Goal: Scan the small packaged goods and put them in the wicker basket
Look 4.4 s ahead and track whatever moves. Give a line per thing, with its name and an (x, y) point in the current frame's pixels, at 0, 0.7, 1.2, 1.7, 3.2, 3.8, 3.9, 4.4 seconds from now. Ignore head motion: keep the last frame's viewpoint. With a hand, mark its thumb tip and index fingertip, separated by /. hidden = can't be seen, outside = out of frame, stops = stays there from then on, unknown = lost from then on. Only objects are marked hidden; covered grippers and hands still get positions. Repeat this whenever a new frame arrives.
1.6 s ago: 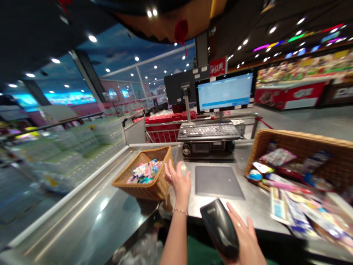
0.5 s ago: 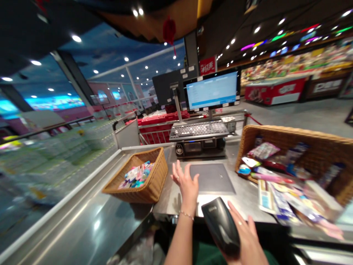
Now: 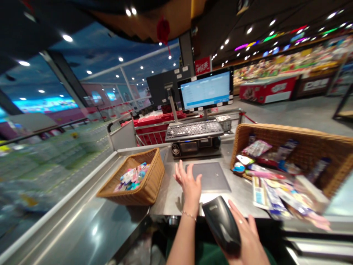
black handheld barcode scanner: (222, 225) (234, 226) (244, 229) (255, 232) (274, 238) (271, 238) (270, 238) (265, 237)
small white, yellow and blue pack: (259, 193) (259, 193) (259, 193) (259, 193) (259, 193) (251, 185) (250, 185) (238, 184)
left hand: (197, 176)/(193, 165) (210, 177)/(206, 166) (219, 180)/(215, 168) (229, 184)/(227, 172) (259, 199)/(246, 187) (250, 195)/(240, 185) (249, 194)/(240, 184) (231, 193)/(228, 184)
right hand: (222, 232)/(221, 209) (238, 238)/(234, 210) (247, 240)/(243, 212) (256, 242)/(255, 215) (274, 244)/(273, 221) (271, 244)/(269, 221) (270, 243)/(267, 220) (263, 242)/(264, 220)

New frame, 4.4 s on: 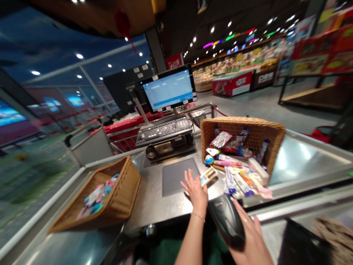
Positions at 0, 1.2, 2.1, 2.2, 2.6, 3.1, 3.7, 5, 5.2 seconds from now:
black handheld barcode scanner: (227, 222) (208, 229) (193, 230) (191, 232) (189, 230) (181, 234) (175, 234) (160, 240) (159, 240)
small white, yellow and blue pack: (208, 177) (182, 171) (167, 171) (166, 171) (160, 172) (153, 174) (142, 176) (127, 181) (124, 182)
left hand: (203, 186)/(200, 178) (179, 182)/(176, 175) (165, 182)/(160, 176) (163, 183)/(159, 177) (157, 184)/(153, 178) (148, 186)/(144, 180) (138, 188)/(133, 183) (122, 194)/(117, 192) (119, 195)/(114, 193)
right hand: (226, 227)/(225, 206) (212, 240)/(204, 219) (194, 239)/(191, 214) (191, 241)/(188, 214) (192, 239)/(188, 213) (183, 242)/(177, 219) (178, 241)/(172, 219) (163, 248)/(157, 226) (162, 248)/(156, 226)

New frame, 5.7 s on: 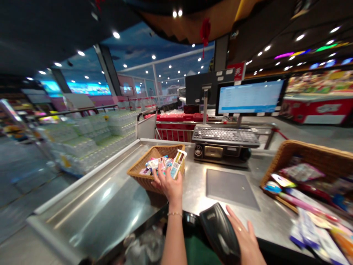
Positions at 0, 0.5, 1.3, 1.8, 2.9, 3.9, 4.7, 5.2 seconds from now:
black handheld barcode scanner: (220, 232) (216, 231) (219, 233) (224, 234) (243, 238) (256, 243) (276, 253) (286, 260)
small white, yellow and blue pack: (178, 163) (172, 165) (150, 164) stops
left hand: (176, 172)/(172, 168) (171, 171)/(165, 167) (177, 167)/(169, 159) (186, 169)/(179, 160) (204, 173)/(198, 164) (218, 178)/(212, 167) (237, 184)/(231, 171) (249, 189)/(243, 175)
right hand: (223, 242)/(218, 217) (220, 240)/(216, 217) (223, 244)/(218, 217) (227, 246)/(222, 219) (246, 249)/(241, 222) (257, 253)/(255, 227) outside/(274, 236) outside/(286, 242)

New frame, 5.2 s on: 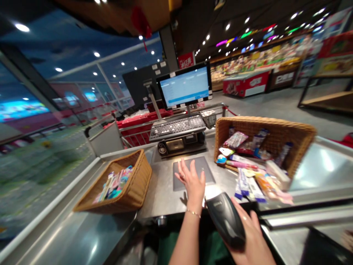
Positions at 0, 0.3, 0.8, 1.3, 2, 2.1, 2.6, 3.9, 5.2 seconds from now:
black handheld barcode scanner: (226, 220) (229, 221) (236, 221) (244, 221) (252, 222) (252, 223) (251, 219) (240, 219) (220, 221)
long white and purple toothbrush pack: (238, 187) (238, 187) (238, 187) (238, 187) (238, 187) (238, 187) (229, 178) (220, 173) hidden
left hand: (199, 172)/(194, 161) (205, 174)/(199, 162) (216, 177)/(210, 163) (230, 181)/(225, 165) (246, 186)/(240, 178) (244, 186)/(239, 178) (219, 179)/(217, 175) (210, 181)/(207, 178) unknown
right hand: (229, 232)/(225, 206) (231, 230)/(227, 206) (235, 228)/(233, 207) (243, 227)/(241, 205) (250, 229)/(247, 207) (250, 229)/(246, 207) (247, 226)/(246, 205) (238, 225)/(234, 205) (220, 230)/(218, 207)

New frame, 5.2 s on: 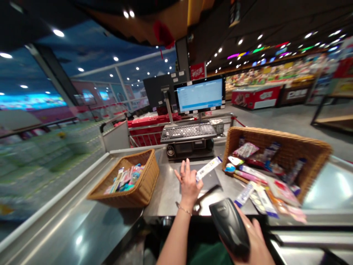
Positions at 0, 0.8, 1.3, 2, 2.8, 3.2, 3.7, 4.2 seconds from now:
black handheld barcode scanner: (229, 227) (216, 225) (207, 224) (196, 225) (186, 225) (186, 226) (190, 225) (198, 223)
long white and purple toothbrush pack: hidden (196, 166) (187, 164) (172, 162) (156, 165) (144, 166) (140, 170) (140, 170)
right hand: (229, 236)/(228, 212) (215, 234)/(215, 210) (206, 231)/(206, 208) (198, 233)/(194, 209) (190, 236)/(184, 210) (188, 238)/(184, 210) (192, 236)/(188, 210) (199, 234)/(196, 209)

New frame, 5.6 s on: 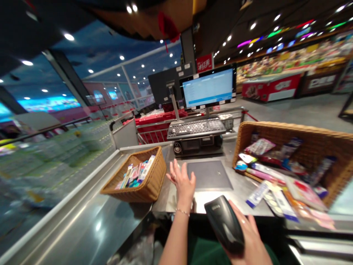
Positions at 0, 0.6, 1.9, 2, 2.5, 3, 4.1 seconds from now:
black handheld barcode scanner: (224, 224) (236, 225) (259, 233) (261, 233) (270, 237) (276, 239) (270, 237)
long white and purple toothbrush pack: (258, 194) (258, 194) (258, 194) (258, 194) (258, 194) (258, 189) (247, 187)
left hand: (190, 173)/(186, 164) (206, 175)/(203, 165) (240, 190)/(237, 175) (243, 191)/(240, 176) (255, 198)/(250, 185) (253, 196)/(250, 191) (234, 195)/(233, 190)
right hand: (224, 233)/(224, 208) (239, 239)/(235, 210) (259, 241)/(257, 216) (258, 240)/(257, 217) (265, 241)/(265, 219) (269, 242)/(271, 221) (267, 243)/(267, 219)

